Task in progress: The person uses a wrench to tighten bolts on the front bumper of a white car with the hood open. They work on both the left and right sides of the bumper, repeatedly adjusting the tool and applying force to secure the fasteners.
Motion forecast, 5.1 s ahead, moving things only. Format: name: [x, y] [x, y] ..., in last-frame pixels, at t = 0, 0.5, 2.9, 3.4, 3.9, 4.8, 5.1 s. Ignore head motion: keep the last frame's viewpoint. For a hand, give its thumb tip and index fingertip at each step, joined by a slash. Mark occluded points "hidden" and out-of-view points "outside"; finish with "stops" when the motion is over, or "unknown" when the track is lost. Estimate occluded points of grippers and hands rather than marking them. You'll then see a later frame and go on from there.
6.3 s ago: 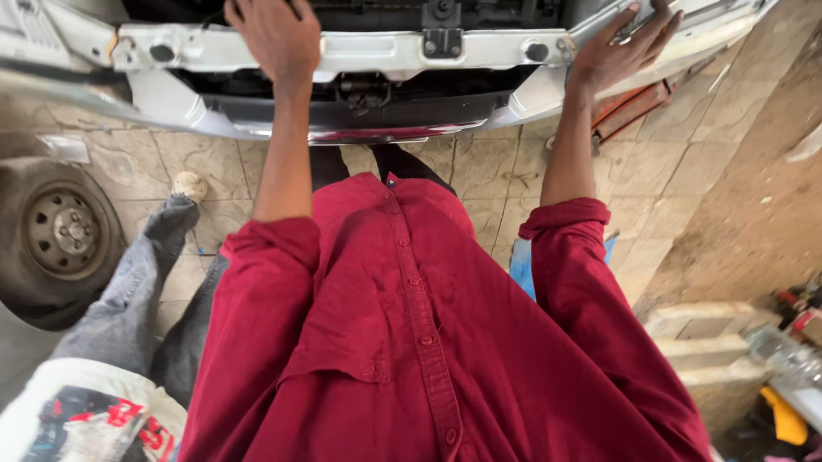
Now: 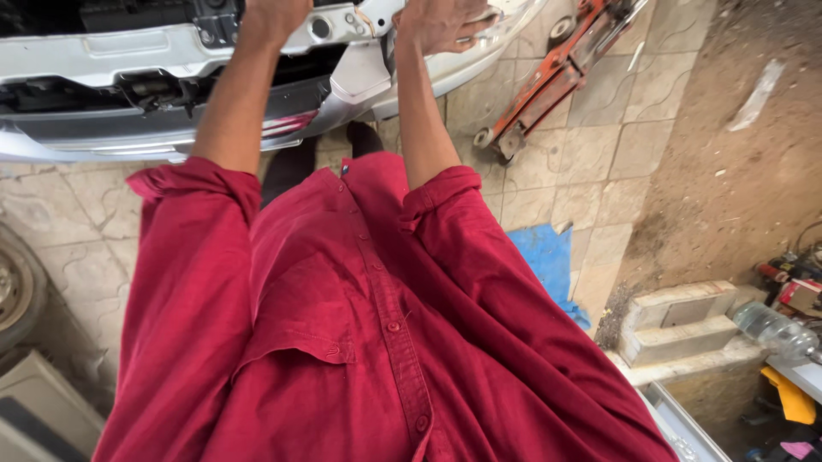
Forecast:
silver wrench: hidden hidden hidden hidden hidden outside [364, 59]
right hand: outside [552, 37]/[547, 23] unknown

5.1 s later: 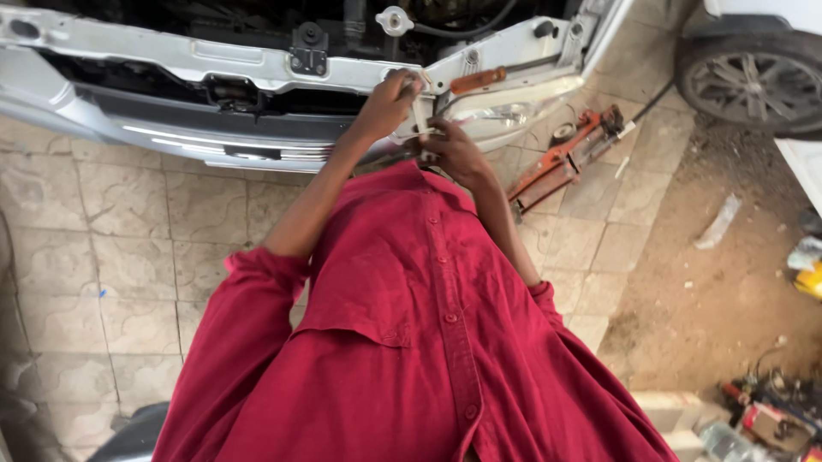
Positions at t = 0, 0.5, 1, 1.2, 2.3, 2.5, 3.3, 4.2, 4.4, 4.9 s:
silver wrench: [420, 121] [391, 142] [391, 169] [400, 168] [439, 126] [410, 128] [350, 106] [345, 92] [339, 82] [347, 70]
left hand: [423, 81]/[420, 81] [379, 132]/[376, 131] [382, 180]/[390, 160] [381, 173]/[393, 151] [332, 95]/[311, 58] [335, 91]/[325, 67] [319, 83]/[319, 62] [307, 88]/[326, 52] [326, 83]/[330, 44] [348, 81]/[328, 32]
right hand: [427, 138]/[422, 126] [400, 145]/[404, 133] [397, 144]/[391, 137] [404, 150]/[402, 137] [441, 137]/[440, 108] [406, 128]/[399, 111] [351, 104]/[353, 108] [349, 108]/[347, 110] [340, 98]/[338, 100] [349, 80]/[345, 84]

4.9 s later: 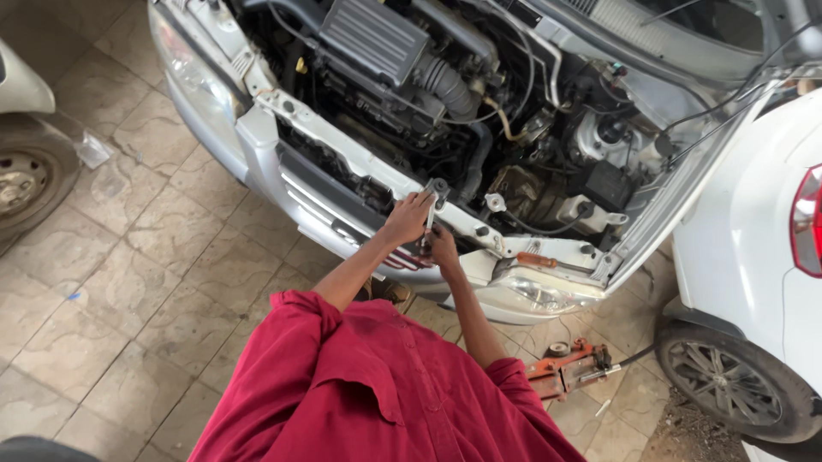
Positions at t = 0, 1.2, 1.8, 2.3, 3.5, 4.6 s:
silver wrench: [429, 223] [420, 229] [408, 231] [439, 224] [354, 178] [328, 165]
left hand: [426, 230]/[432, 197] [413, 227]/[435, 207] [409, 227]/[433, 213] [416, 226]/[439, 211] [229, 121]/[243, 97] [259, 95]/[253, 84]
right hand: [427, 230]/[422, 230] [421, 232]/[418, 231] [401, 227]/[392, 224] [442, 229]/[433, 239] [346, 181]/[337, 179] [321, 172]/[311, 176]

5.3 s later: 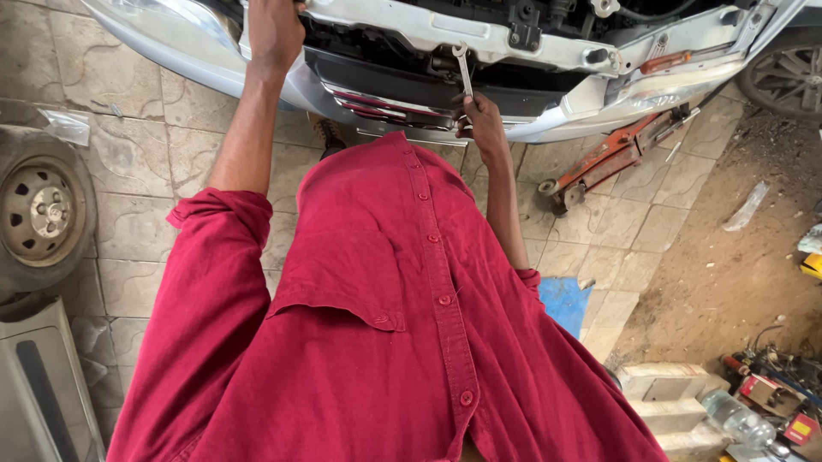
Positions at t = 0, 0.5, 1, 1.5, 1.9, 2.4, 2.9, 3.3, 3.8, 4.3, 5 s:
silver wrench: [466, 81] [418, 58] [402, 34] [414, 42] [368, 29] [372, 23] [353, 29] [373, 34] [393, 46] [396, 46] [440, 58]
left hand: [292, 5]/[294, 1] [326, 18]/[325, 8] [375, 55]/[376, 29] [377, 70]/[377, 32] [345, 63]/[346, 23] [338, 61]/[341, 23] [344, 63]/[341, 27] [348, 63]/[341, 29] [380, 75]/[380, 40] [380, 83]/[374, 38] [408, 89]/[422, 58]
right hand: [467, 95]/[454, 102] [427, 70]/[428, 62] [416, 35]/[418, 35] [420, 49]/[429, 39] [370, 34]/[382, 27] [376, 28]/[388, 17] [355, 35]/[366, 28] [381, 38]/[390, 35] [392, 49]/[398, 43] [395, 48]/[404, 46] [443, 53]/[445, 50]

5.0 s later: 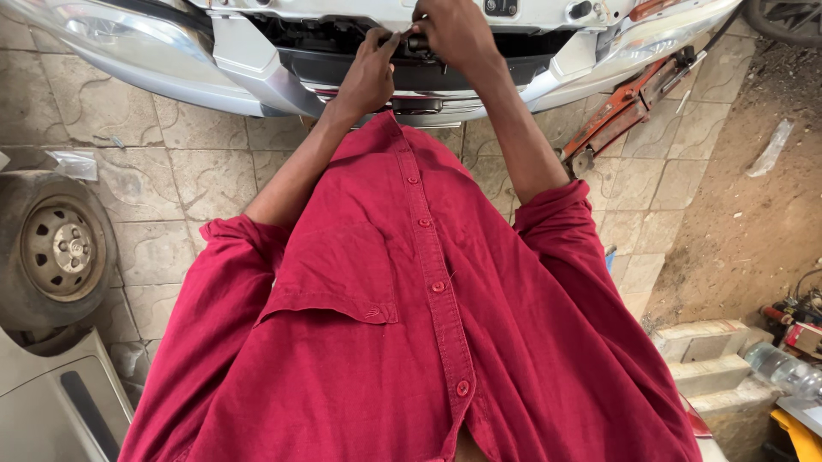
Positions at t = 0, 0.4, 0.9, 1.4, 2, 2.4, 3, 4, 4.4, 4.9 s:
silver wrench: [414, 28] [412, 32] [417, 20] [417, 18] [409, 23] [398, 4] outside [286, 4] outside outside
left hand: [387, 67]/[396, 31] [386, 77]/[396, 35] [389, 71]/[396, 17] [387, 67]/[396, 19] [388, 52]/[392, 24] [368, 12]/outside outside outside outside outside
right hand: [416, 22]/[418, 18] [416, 29]/[422, 26] [431, 16]/[428, 10] [430, 13]/[430, 9] [420, 20]/[425, 14] outside [338, 7]/[337, 12] [299, 20]/[299, 23] [312, 1]/[311, 6] outside

